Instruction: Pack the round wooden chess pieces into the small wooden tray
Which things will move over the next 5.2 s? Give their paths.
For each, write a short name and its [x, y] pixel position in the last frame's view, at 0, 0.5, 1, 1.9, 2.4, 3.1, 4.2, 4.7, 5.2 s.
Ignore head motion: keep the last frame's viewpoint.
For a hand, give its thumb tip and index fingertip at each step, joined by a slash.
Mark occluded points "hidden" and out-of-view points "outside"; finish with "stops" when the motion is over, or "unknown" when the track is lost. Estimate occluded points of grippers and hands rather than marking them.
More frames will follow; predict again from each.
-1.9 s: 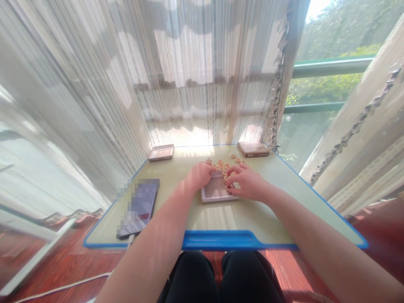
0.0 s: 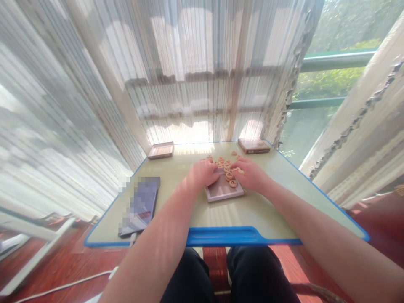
left hand: [217, 174]/[216, 173] [224, 177]/[216, 173] [226, 177]/[217, 173] [206, 164]/[213, 162] [201, 166]/[200, 166] [204, 163]/[203, 165] [210, 170]/[217, 170] [209, 169]/[216, 170] [210, 169]/[213, 173]
right hand: [234, 171]/[230, 170] [234, 170]/[236, 178] [234, 167]/[237, 177] [241, 161]/[237, 160] [240, 164]/[240, 166] [250, 161]/[244, 158] [241, 164]/[240, 162] [241, 163]/[239, 158] [238, 168]/[234, 167]

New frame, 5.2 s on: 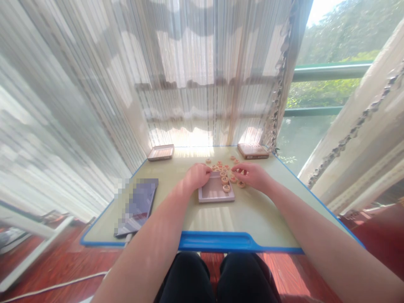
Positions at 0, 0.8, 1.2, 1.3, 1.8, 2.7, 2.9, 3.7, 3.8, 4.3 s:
round wooden chess piece: [234, 171] [234, 164] [228, 179] [226, 182] [225, 186] stops
round wooden chess piece: hidden hidden hidden hidden hidden hidden hidden [243, 183] [239, 182] [221, 189]
right hand: [235, 173]/[231, 171] [234, 168]/[232, 162] [229, 181]/[225, 181] [227, 186]/[224, 186] [226, 189]/[223, 190] [226, 188]/[226, 188] [232, 179]/[230, 177] [242, 186]/[243, 185] [239, 185]/[239, 184] [222, 192]/[223, 190]

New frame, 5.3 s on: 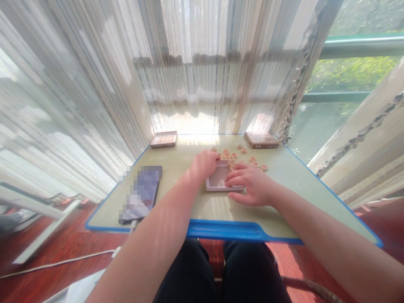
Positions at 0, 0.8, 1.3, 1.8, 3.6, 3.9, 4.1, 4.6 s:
right hand: [231, 195]/[227, 191] [235, 190]/[234, 189] [238, 186]/[236, 187] [240, 185]/[238, 188] [250, 164]/[243, 165] [252, 163]/[244, 162] [254, 160]/[247, 160] [250, 164]/[245, 162]

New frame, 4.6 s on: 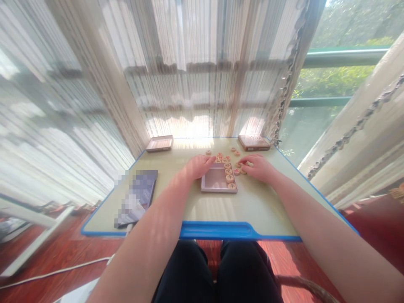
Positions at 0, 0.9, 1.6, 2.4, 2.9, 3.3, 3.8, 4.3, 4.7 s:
left hand: [215, 157]/[212, 168] [194, 140]/[205, 146] [202, 147]/[205, 158] [204, 148]/[209, 157] unknown
right hand: [243, 166]/[238, 165] [245, 162]/[240, 159] [247, 162]/[238, 163] [239, 163]/[238, 164] [240, 163]/[239, 160] stops

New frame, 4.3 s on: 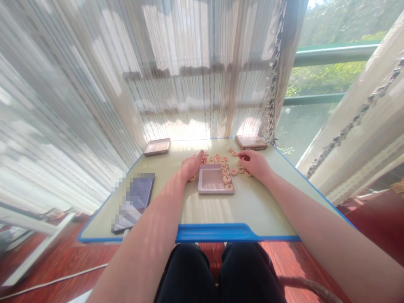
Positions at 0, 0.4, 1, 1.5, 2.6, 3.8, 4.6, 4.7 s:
round wooden chess piece: hidden hidden [240, 160] [238, 155] [227, 178] [229, 184] stops
left hand: [204, 150]/[208, 161] [204, 150]/[209, 161] [205, 150]/[208, 161] [199, 147]/[207, 159] [200, 149]/[203, 159] [210, 160]/[211, 160] [223, 185]/[216, 184] [222, 184]/[216, 184]
right hand: [242, 160]/[236, 156] [238, 160]/[238, 159] [238, 161]/[238, 158] [237, 156]/[238, 153] [228, 183]/[227, 177] [230, 190]/[228, 183] [234, 186]/[230, 187] [233, 186]/[230, 187]

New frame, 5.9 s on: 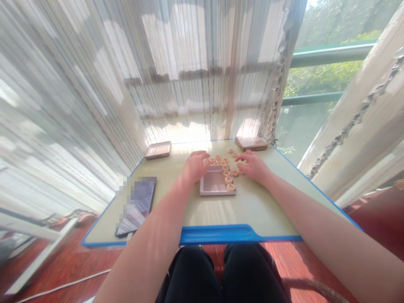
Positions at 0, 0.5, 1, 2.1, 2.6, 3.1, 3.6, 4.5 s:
round wooden chess piece: hidden hidden hidden [202, 155] [212, 153] [225, 159] [227, 161] hidden
left hand: [207, 161]/[211, 158] [207, 154]/[210, 160] [207, 155]/[208, 156] [203, 156]/[204, 154] [214, 155]/[215, 151] [225, 164]/[226, 157] [228, 167]/[228, 158] [219, 171]/[218, 168]
right hand: [239, 164]/[235, 162] [239, 164]/[235, 162] [242, 162]/[239, 162] [239, 163]/[237, 164] [238, 163]/[235, 163] [229, 164]/[228, 160] [227, 165]/[228, 161] [237, 161]/[236, 161]

